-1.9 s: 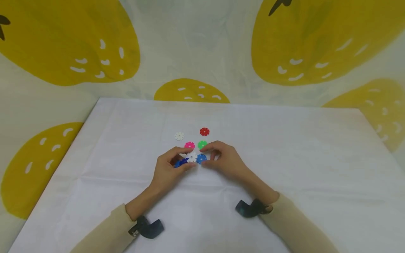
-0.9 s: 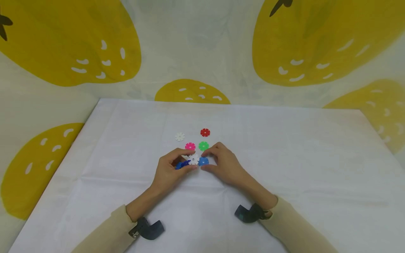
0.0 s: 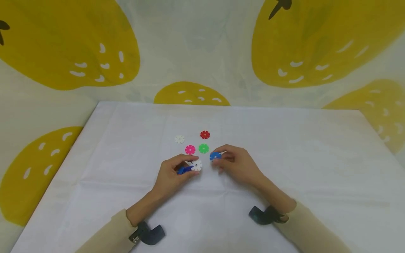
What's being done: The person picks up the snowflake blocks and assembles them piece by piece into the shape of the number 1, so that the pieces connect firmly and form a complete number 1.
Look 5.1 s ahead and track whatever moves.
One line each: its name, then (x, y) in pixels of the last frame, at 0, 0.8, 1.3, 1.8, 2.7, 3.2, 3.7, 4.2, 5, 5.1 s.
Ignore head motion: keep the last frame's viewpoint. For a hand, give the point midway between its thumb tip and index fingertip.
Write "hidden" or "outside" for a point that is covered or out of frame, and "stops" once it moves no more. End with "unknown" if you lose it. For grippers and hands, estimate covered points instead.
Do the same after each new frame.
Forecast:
light blue snowflake block: (215, 156) (212, 161) (210, 163) (209, 164) (206, 168) (205, 170) (206, 167) (203, 167) stops
right hand: (216, 160) (215, 160) (214, 162) (212, 165) (211, 170) (210, 171) (210, 169) (208, 166) stops

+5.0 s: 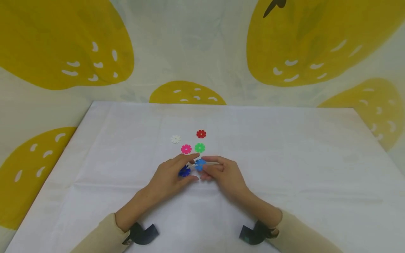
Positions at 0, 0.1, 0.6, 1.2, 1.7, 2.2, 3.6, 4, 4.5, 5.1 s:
chain of connected snowflake blocks: (184, 171) (183, 172) (179, 170) (175, 168) (174, 167) (174, 168) (174, 166) (174, 166) (175, 167) (175, 170)
light blue snowflake block: (200, 165) (199, 166) (196, 168) (192, 166) (191, 166) (191, 167) (191, 165) (192, 165) (192, 166) (191, 171)
green snowflake block: (200, 148) (200, 148) (200, 148) (200, 148) (199, 147) (200, 147) (205, 156) (203, 160) (202, 162) (199, 166)
right hand: (206, 164) (205, 164) (205, 166) (208, 148) (202, 148) (202, 148) (209, 155) (206, 160) (206, 162) (204, 168)

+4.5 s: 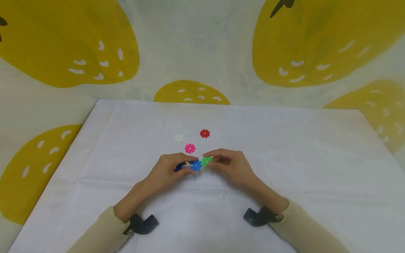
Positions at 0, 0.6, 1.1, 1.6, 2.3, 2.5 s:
light blue snowflake block: (196, 166) (195, 171) (195, 173) (196, 175) (193, 168) (193, 167)
green snowflake block: (206, 162) (203, 166) stops
left hand: (199, 168) (199, 172) (199, 175) (199, 178) (200, 174) (201, 173)
right hand: (210, 162) (208, 167) (207, 171) (206, 173) (205, 167) (205, 167)

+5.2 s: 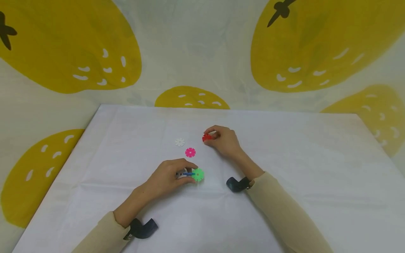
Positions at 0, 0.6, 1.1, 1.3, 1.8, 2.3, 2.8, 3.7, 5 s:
red snowflake block: (207, 138) (208, 143) (214, 161) (210, 170) (208, 172) (209, 172) (208, 175) (207, 177) (207, 178)
right hand: (209, 138) (211, 143) (217, 160) (213, 169) (212, 172) (212, 171) (213, 175) (212, 177) (212, 179)

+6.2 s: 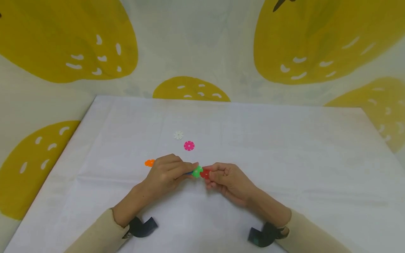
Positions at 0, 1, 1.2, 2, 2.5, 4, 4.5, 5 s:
chain of connected snowflake blocks: (171, 167) (169, 168) (169, 169) (168, 163) (170, 165) (181, 173) (177, 172) (170, 169)
light blue snowflake block: (189, 172) hidden hidden (185, 168) (188, 172) (186, 173) (180, 172) (171, 168)
green snowflake block: (197, 171) (197, 179) (198, 177) (194, 167) (197, 171) (196, 173) (189, 171) (180, 168)
red snowflake block: (206, 174) (205, 181) (205, 181) (208, 172) (205, 171) (204, 170) (197, 167) (190, 167)
left hand: (201, 173) (199, 176) (200, 176) (196, 170) (199, 171) (200, 176) (199, 173) (188, 172)
right hand: (210, 175) (208, 182) (209, 181) (211, 172) (210, 171) (210, 170) (205, 167) (200, 145)

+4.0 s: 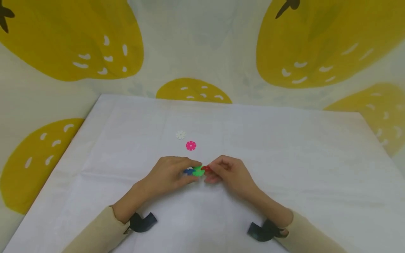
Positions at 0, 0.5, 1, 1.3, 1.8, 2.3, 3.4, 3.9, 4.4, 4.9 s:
chain of connected snowflake blocks: (184, 171) (179, 170) (172, 167) (170, 165) (170, 165) (171, 166) (173, 167) (173, 167) (174, 168) (176, 169)
light blue snowflake block: (189, 171) (182, 170) (174, 167) (172, 164) (172, 164) (173, 165) (175, 166) (176, 166) (176, 168) (178, 169)
green snowflake block: (198, 171) (191, 169) (182, 167) (180, 164) (181, 164) (181, 165) (182, 167) stops
red snowflake block: (206, 169) (200, 166) (192, 166) (190, 164) (190, 163) (190, 164) (191, 166) (192, 166) stops
pink snowflake block: (191, 145) (191, 145) (191, 145) (191, 145) (190, 146) (196, 146) (207, 159) (206, 163) (203, 165) (202, 166)
left hand: (202, 175) (201, 172) (191, 170) (188, 167) (188, 167) (189, 168) (193, 168) (195, 168) stops
right hand: (212, 169) (207, 166) (202, 144) (196, 144) (191, 146) (197, 145) (213, 157) (213, 162) (210, 166) (208, 169)

